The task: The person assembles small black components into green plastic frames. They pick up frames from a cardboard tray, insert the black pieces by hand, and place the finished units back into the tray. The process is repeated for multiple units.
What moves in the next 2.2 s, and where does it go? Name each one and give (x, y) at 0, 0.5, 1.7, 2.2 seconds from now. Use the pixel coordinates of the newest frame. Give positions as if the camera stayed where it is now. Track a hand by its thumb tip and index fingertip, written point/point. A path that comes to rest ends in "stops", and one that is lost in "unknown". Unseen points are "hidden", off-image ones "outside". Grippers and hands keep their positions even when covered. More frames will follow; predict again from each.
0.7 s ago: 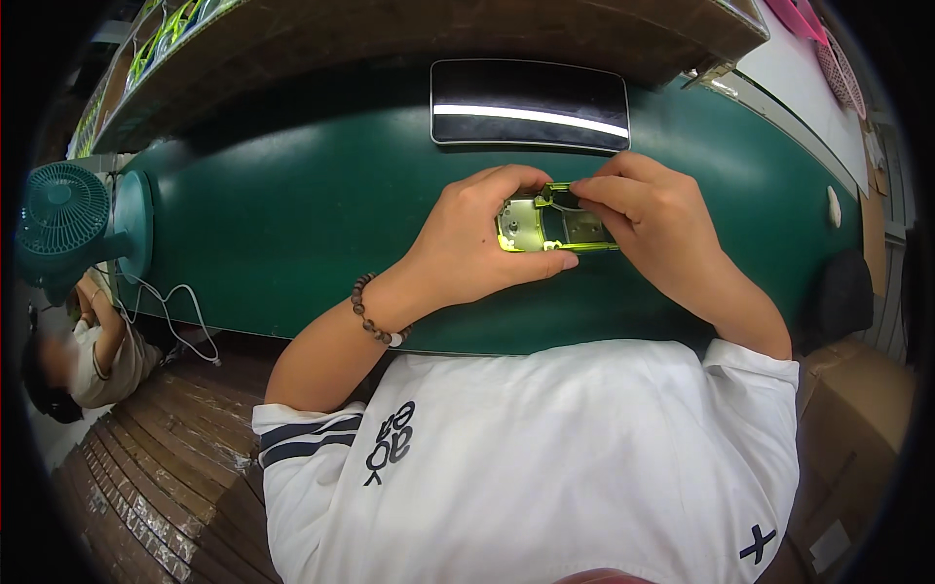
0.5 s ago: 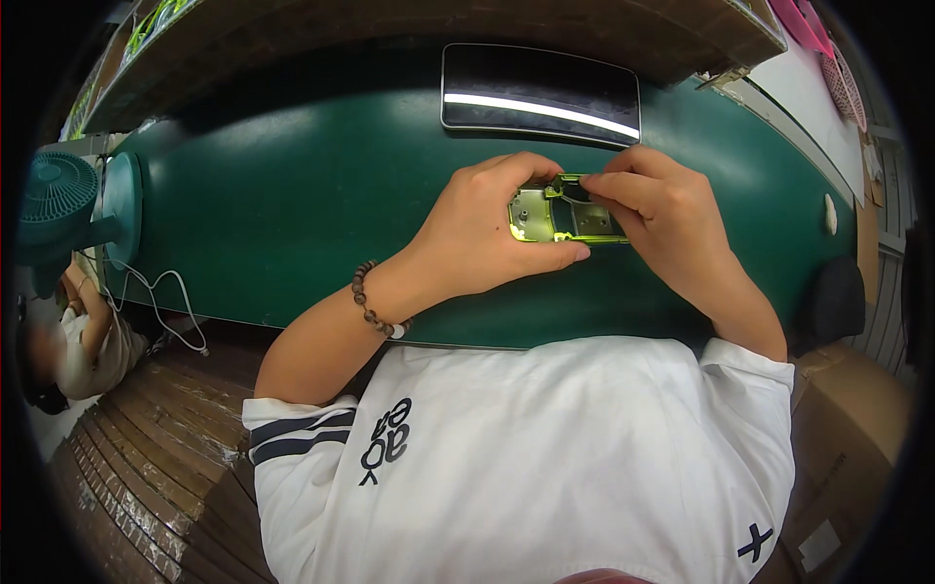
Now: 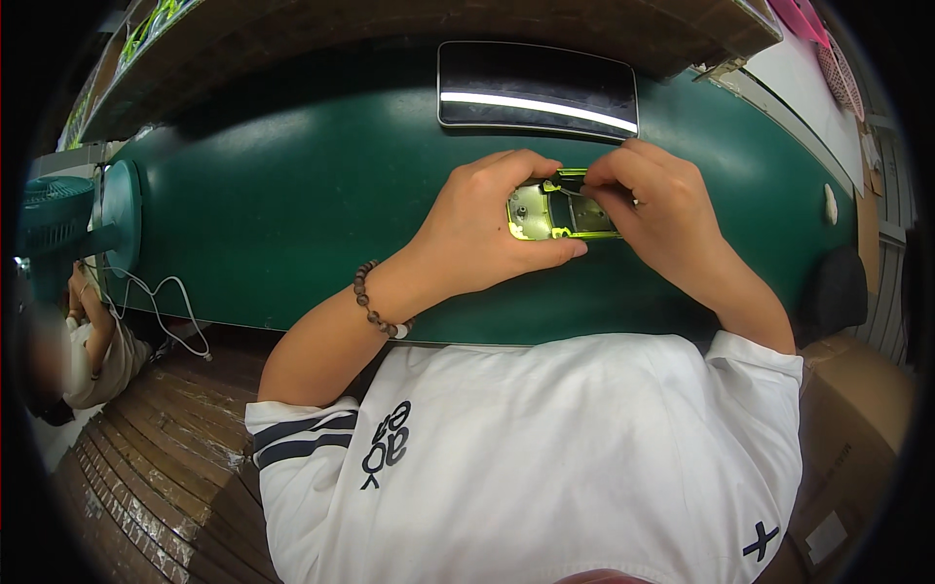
metallic green toy car shell: (571, 209) (575, 230) (582, 230) (565, 239)
left hand: (569, 245)/(556, 175) (553, 200)/(539, 189) (536, 218)/(586, 194) (518, 241)/(548, 231)
right hand: (600, 188)/(601, 179) (595, 183)/(606, 170) (617, 232)/(612, 196) (587, 213)/(582, 190)

